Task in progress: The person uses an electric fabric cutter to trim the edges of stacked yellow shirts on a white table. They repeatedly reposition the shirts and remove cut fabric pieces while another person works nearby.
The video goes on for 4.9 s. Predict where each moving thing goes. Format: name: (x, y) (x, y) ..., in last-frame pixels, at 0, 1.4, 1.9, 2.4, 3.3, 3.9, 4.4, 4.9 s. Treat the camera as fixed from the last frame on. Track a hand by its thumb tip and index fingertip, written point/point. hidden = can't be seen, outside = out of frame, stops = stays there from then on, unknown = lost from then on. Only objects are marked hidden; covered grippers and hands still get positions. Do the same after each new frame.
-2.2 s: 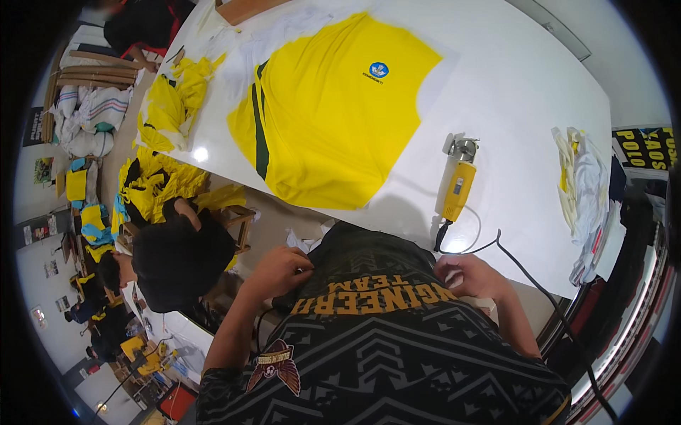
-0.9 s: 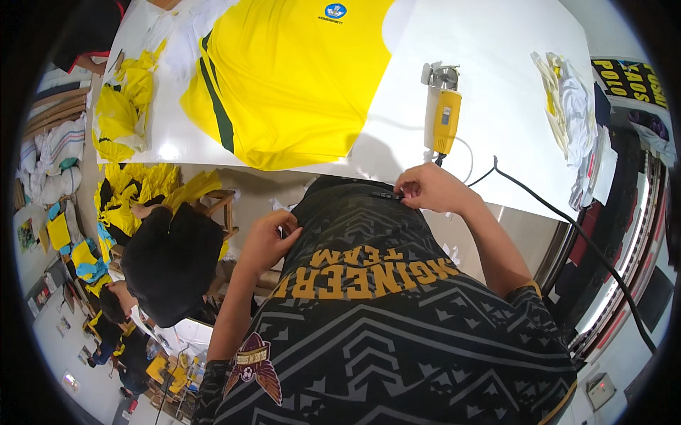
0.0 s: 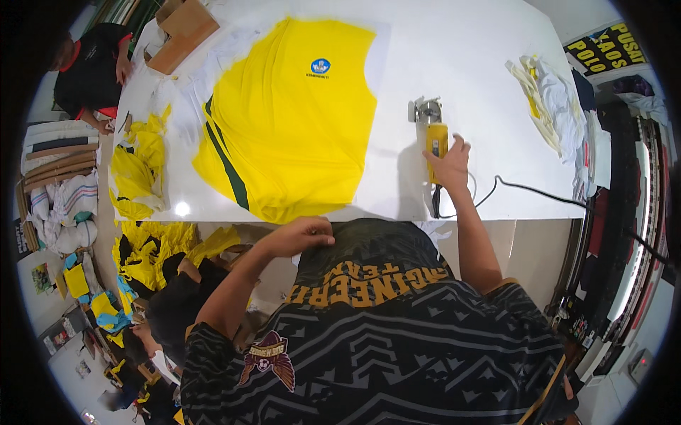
yellow electric fabric cutter: (436, 143) (404, 117) (383, 96) (374, 73) (425, 32) (502, 132) (534, 153) (507, 110)
stack of yellow shirt panels: (289, 122) (289, 122) (289, 122) (289, 122) (289, 122) (289, 122) (287, 119) (341, 147)
left hand: (332, 238)/(326, 239) (314, 191)/(282, 157) (317, 190)/(286, 155) (319, 192)/(290, 156) (318, 194)/(286, 162) (408, 106)/(402, 80) (286, 106)/(266, 94) (328, 121)/(310, 113)
right hand: (433, 148)/(457, 138) (415, 142)/(428, 125) (396, 120)/(412, 111) (385, 95)/(406, 93) (434, 31)/(439, 40) (499, 146)/(496, 145) (524, 163)/(523, 160) (489, 130)/(489, 125)

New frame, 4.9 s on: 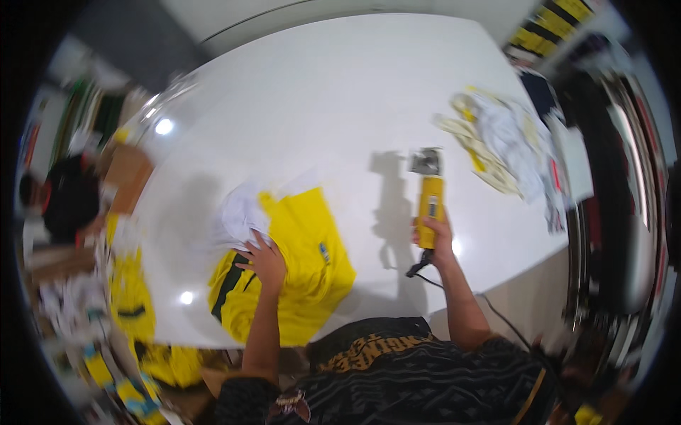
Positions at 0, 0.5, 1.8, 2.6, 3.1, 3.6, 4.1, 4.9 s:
yellow electric fabric cutter: (431, 202) (413, 208) (398, 307) (381, 329) (371, 323) (371, 321) (373, 307) (358, 272)
stack of yellow shirt panels: (287, 266) (327, 237) (272, 239) (265, 241) (252, 261) stops
left hand: (271, 242)/(255, 236) (312, 156)/(314, 139) (245, 205)/(245, 192) (285, 259)/(270, 228) (269, 318)/(264, 278) (267, 321)/(264, 279) unknown
right hand: (424, 217)/(427, 205) (401, 227)/(409, 208) (378, 326)/(404, 306) (360, 348)/(386, 333) (368, 343)/(384, 317) (371, 340)/(384, 313) (372, 330)/(386, 300) (359, 297)/(371, 260)

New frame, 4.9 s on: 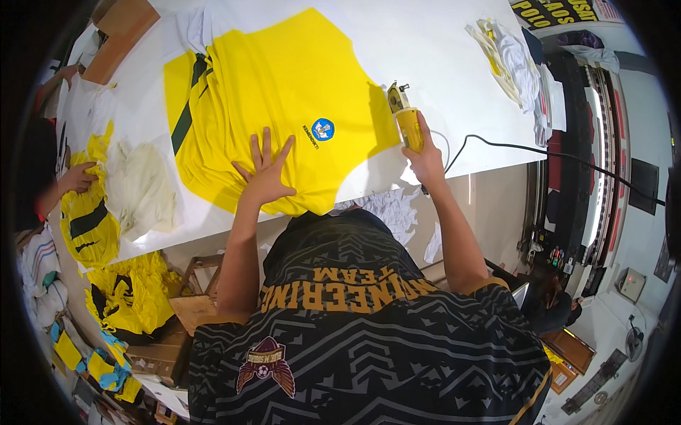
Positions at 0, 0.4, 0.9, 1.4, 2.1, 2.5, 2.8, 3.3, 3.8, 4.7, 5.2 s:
yellow electric fabric cutter: (408, 124) (401, 96) (410, 138) (399, 115) (387, 76) (370, 54) (352, 32) outside (346, 15) (450, 143) (459, 151)
stack of yellow shirt panels: (277, 115) (277, 115) (271, 125) (272, 124) (272, 124) (272, 124) (272, 124) (272, 124) (272, 124) (250, 124) (300, 131)
right hand: (407, 151)/(421, 113) (402, 122)/(414, 82) (413, 165)/(423, 124) (401, 141)/(413, 101) (395, 104)/(397, 63) (381, 78)/(379, 39) (362, 55)/(361, 18) outside (346, 33)/(356, 15) (441, 159)/(453, 139) (449, 166)/(465, 148)

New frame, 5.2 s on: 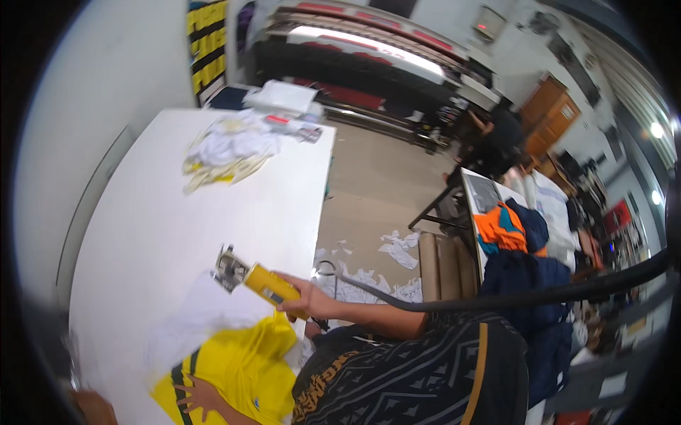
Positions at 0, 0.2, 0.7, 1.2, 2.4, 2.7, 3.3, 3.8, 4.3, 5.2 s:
yellow electric fabric cutter: (269, 288) (257, 290) (252, 279) (255, 288) (260, 320) (255, 321) (231, 329) (207, 332) (180, 314) (233, 322)
stack of yellow shirt panels: (236, 374) (229, 368) (198, 356) (172, 375) (193, 401) (193, 401) (193, 401) (193, 401) (193, 401) (208, 388)
large white fabric offcut: hidden hidden (178, 291) (135, 298) (161, 321) stops
left hand: (189, 374)/(175, 383) (224, 332)/(204, 322) (136, 314)/(118, 322) (229, 393)/(192, 386) (273, 401)/(251, 398) (268, 410)/(245, 409) outside outside outside (296, 405)/(275, 406)
right hand: (278, 309)/(271, 273) (267, 314)/(256, 278) (262, 303)/(256, 268) (265, 307)/(255, 280) (283, 319)/(249, 307) (277, 321)/(243, 307) (253, 333)/(219, 315) (227, 340)/(197, 316) (198, 327)/(177, 297) (255, 325)/(221, 308)

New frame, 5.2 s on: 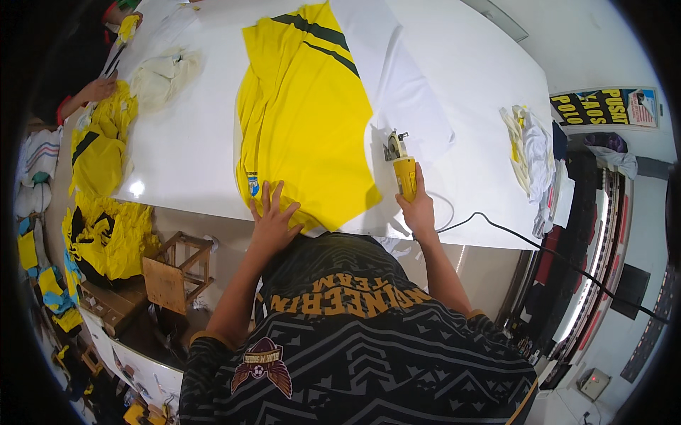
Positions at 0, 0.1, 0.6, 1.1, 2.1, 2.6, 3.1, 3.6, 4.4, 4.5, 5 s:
yellow electric fabric cutter: (404, 172) (401, 169) (393, 138) (388, 117) (361, 38) (347, 5) (400, 75) (432, 170) (431, 173) (431, 171) (431, 167)
stack of yellow shirt panels: (306, 125) (305, 124) (306, 129) (306, 129) (306, 129) (306, 129) (273, 145) (284, 141) (278, 129) (278, 138) (278, 136)
large white fabric offcut: (402, 90) (402, 90) (402, 90) (402, 90) (402, 90) (402, 90) (403, 121) (426, 197) (419, 196) stops
left hand: (301, 227)/(299, 203) (307, 224)/(305, 199) (318, 227)/(320, 196) (320, 230)/(321, 198) (310, 138)/(293, 106) (310, 142)/(289, 103) (295, 189)/(284, 137) (325, 137)/(318, 115) (326, 168)/(312, 128) (323, 186)/(309, 146) (334, 83)/(330, 69)
right hand: (401, 196)/(420, 162) (399, 193)/(417, 158) (392, 163)/(409, 128) (388, 142)/(402, 106) (361, 58)/(375, 31) (347, 21)/outside (391, 91)/(408, 80) (419, 185)/(436, 174) stops

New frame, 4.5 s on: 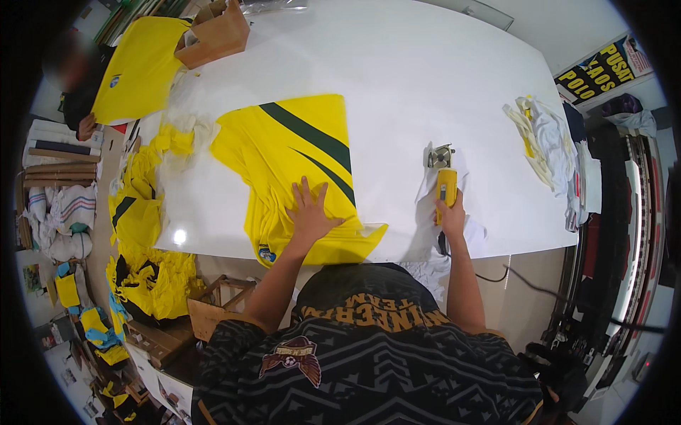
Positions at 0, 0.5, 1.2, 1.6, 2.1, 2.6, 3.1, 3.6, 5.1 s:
yellow electric fabric cutter: (446, 185) (444, 181) (443, 189) (442, 187) (442, 181) (440, 177) (441, 177) (462, 182) (426, 178)
large white fabric offcut: (438, 218) (438, 218) (438, 218) (438, 218) (438, 218) (438, 218) (438, 218) (438, 218) (391, 195)
left hand: (342, 218)/(324, 182) (336, 119)/(329, 106) (340, 106)/(337, 98) (346, 95)/(344, 91) (356, 134)/(345, 102) (356, 132)/(350, 100) (326, 188)/(314, 167) (317, 184)/(307, 163) (353, 163)/(348, 157)
right hand: (437, 200)/(449, 188) (435, 196)/(448, 185) (434, 203)/(448, 192) (434, 201)/(447, 190) (433, 195)/(445, 184) (431, 192)/(443, 180) (434, 189)/(441, 180) (461, 189)/(453, 184) (426, 187)/(419, 182)

